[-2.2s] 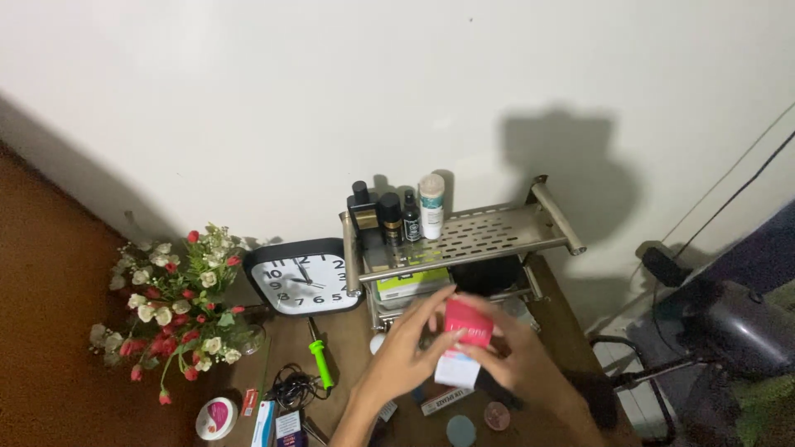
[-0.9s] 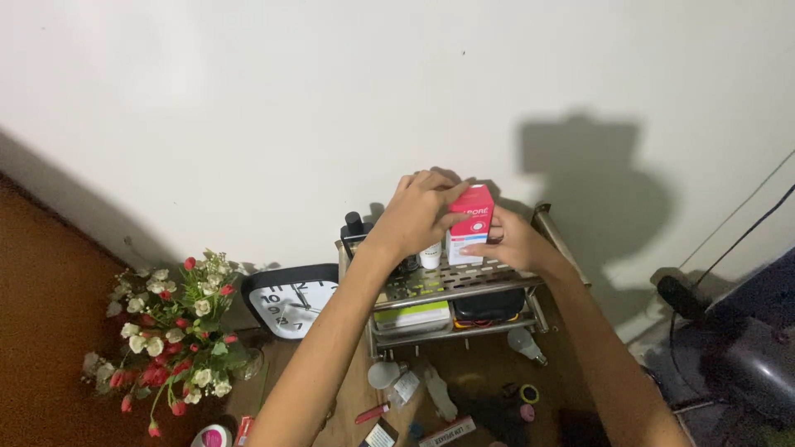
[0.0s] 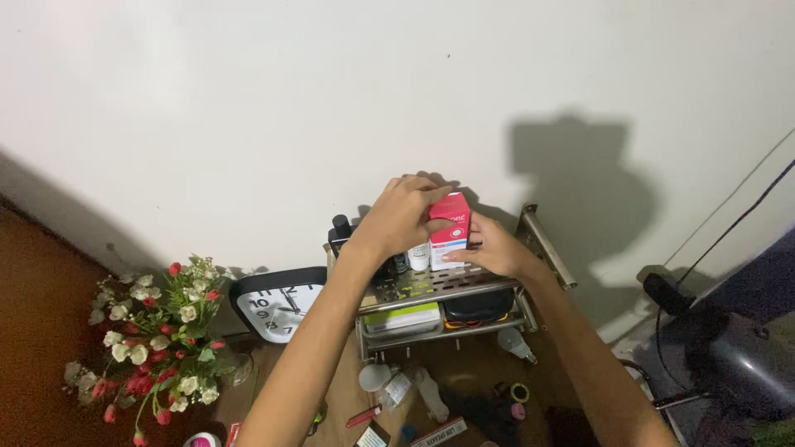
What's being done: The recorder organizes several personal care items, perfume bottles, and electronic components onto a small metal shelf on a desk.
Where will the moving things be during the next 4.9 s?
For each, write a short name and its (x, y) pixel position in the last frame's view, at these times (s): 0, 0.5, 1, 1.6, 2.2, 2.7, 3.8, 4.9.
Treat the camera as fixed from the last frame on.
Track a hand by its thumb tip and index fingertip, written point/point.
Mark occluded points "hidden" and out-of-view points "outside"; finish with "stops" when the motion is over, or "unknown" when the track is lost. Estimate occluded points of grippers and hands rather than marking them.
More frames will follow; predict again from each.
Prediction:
red and white Labore box: (448, 231) (449, 226) (466, 220) stops
round white and pink cream jar: (201, 442) (201, 442) (201, 442) (201, 442) (201, 442) (201, 442) (247, 437) outside
left hand: (442, 229)/(453, 186) (450, 243)/(452, 181) (401, 392)/(387, 352) outside outside outside outside/(227, 446) outside
right hand: (449, 257)/(448, 221) (469, 260)/(477, 207) (499, 333)/(506, 329) (367, 417)/(370, 408) (324, 435)/(330, 428) outside (265, 432)/(272, 418) outside

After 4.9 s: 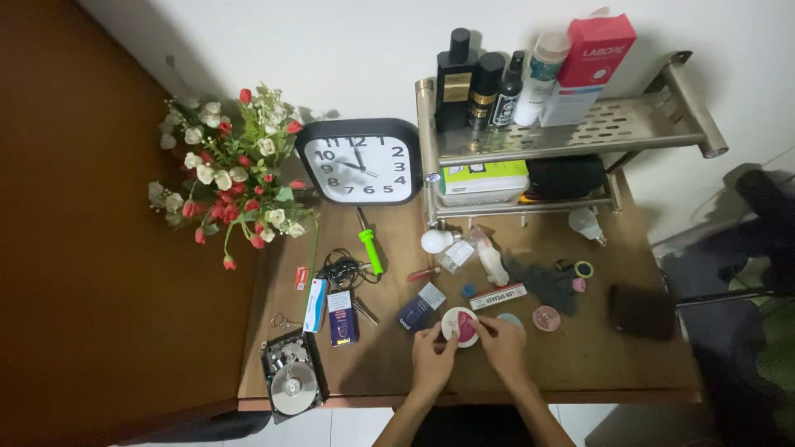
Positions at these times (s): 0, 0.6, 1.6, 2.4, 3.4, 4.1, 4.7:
small purple box with white label: (421, 307) (417, 312) (408, 310) (429, 275) (519, 114) (490, 136) (488, 143)
left hand: (456, 335)/(445, 323) (412, 326)/(403, 316) (403, 324)/(400, 313) (424, 296)/(407, 274) (496, 145)/(469, 93) (481, 148)/(447, 134) (491, 162)/(443, 130)
right hand: (471, 323)/(478, 318) (434, 301)/(438, 285) (420, 302)/(430, 288) (460, 277)/(465, 255) (551, 143)/(563, 100) (515, 134)/(526, 123) (510, 134)/(527, 129)

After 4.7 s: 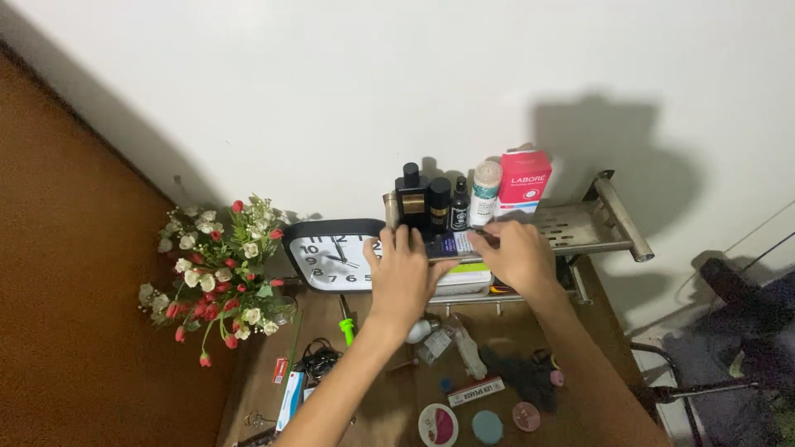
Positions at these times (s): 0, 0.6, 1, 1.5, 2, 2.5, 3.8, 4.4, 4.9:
small purple box with white label: (313, 411) (313, 411) (313, 411) (313, 411) (313, 411) (313, 411) (315, 413) (328, 401) (405, 370)
left hand: (454, 263)/(412, 234) (458, 270)/(423, 249) (460, 271)/(424, 246) (461, 272)/(424, 246) (398, 288)/(393, 270) (311, 425)/(312, 421) (339, 440)/(303, 417) (330, 438)/(315, 406) (395, 391)/(378, 364)
right hand: (471, 237)/(487, 231) (469, 240)/(473, 245) (470, 241)/(475, 252) (473, 238)/(478, 250) (454, 260)/(458, 250) (347, 402)/(344, 401) (328, 385)/(328, 372) (345, 370)/(352, 364) (433, 356)/(441, 347)

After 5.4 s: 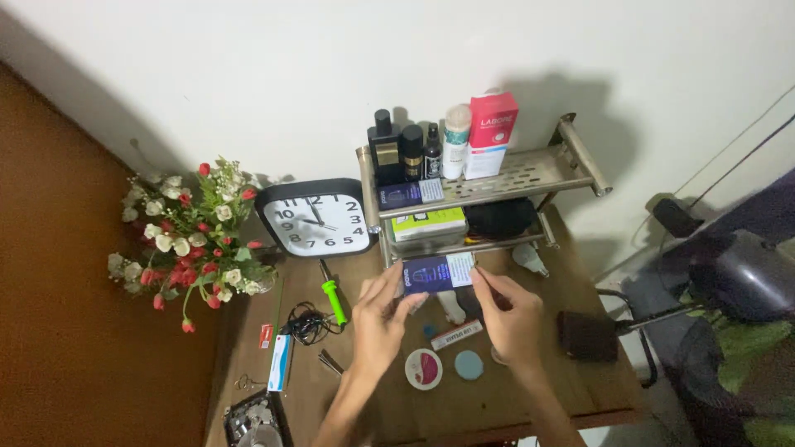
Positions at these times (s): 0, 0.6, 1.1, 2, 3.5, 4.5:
small purple box with white label: (439, 272) (401, 181) (401, 175) (407, 174) (405, 181) (408, 182)
left hand: (422, 297)/(401, 263) (386, 203)/(362, 172) (388, 195)/(364, 166) (389, 192)/(375, 163) (371, 180)/(361, 186) (381, 183)/(366, 187)
right hand: (476, 279)/(478, 265) (442, 180)/(446, 170) (439, 173)/(443, 166) (439, 174)/(441, 173) stops

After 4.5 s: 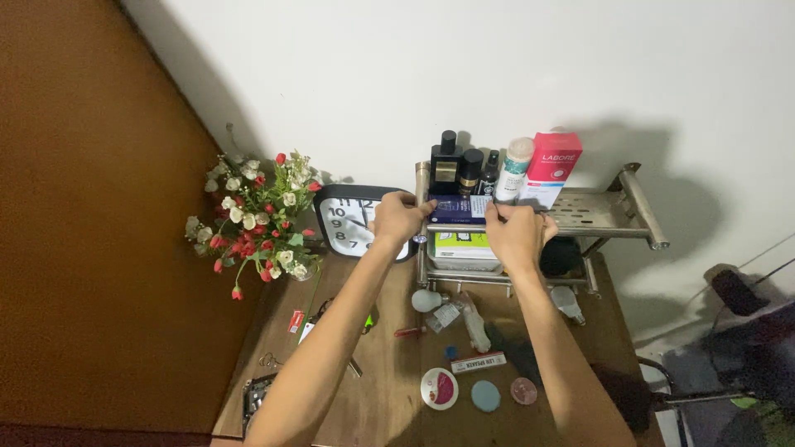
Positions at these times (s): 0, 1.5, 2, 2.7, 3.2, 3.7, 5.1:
slim white and blue box: (306, 333) (300, 342) (299, 342) (367, 330) (463, 253) (465, 199) (466, 196)
left hand: (435, 204)/(418, 206) (308, 345)/(285, 347) (311, 365)/(292, 359) (357, 348)/(356, 323) (441, 268)/(429, 242) (437, 210)/(433, 194) (432, 212)/(427, 203)
right hand: (490, 204)/(493, 210) (331, 349)/(328, 341) (328, 337)/(307, 326) (382, 342)/(392, 318) (498, 274)/(504, 252) (496, 212)/(502, 200) (500, 209)/(505, 201)

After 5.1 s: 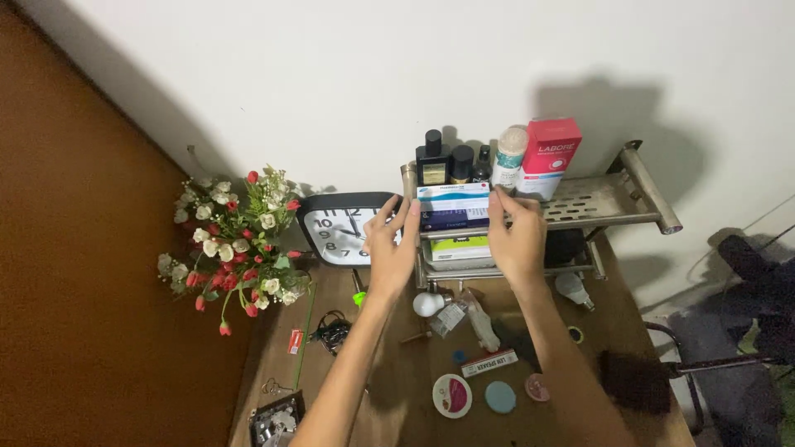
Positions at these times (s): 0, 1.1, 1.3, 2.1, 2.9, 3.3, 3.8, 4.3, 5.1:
white and red Lem Speaker glue box: (489, 363) (489, 363) (489, 363) (493, 370) (508, 350) (482, 322) (460, 264) (456, 216) (453, 218)
left hand: (419, 214)/(412, 203) (425, 220)/(416, 206) (423, 222)/(416, 206) (471, 373)/(468, 376) (474, 366)/(473, 351) (476, 333)/(479, 302) (424, 269)/(421, 248) (421, 223)/(415, 205) (432, 235)/(411, 209)
right hand: (492, 200)/(496, 189) (482, 204)/(492, 193) (488, 210)/(497, 197) (513, 371)/(519, 366) (516, 346)/(530, 320) (494, 332)/(498, 284) (498, 278)/(506, 255) (495, 225)/(496, 210) (491, 218)/(491, 199)

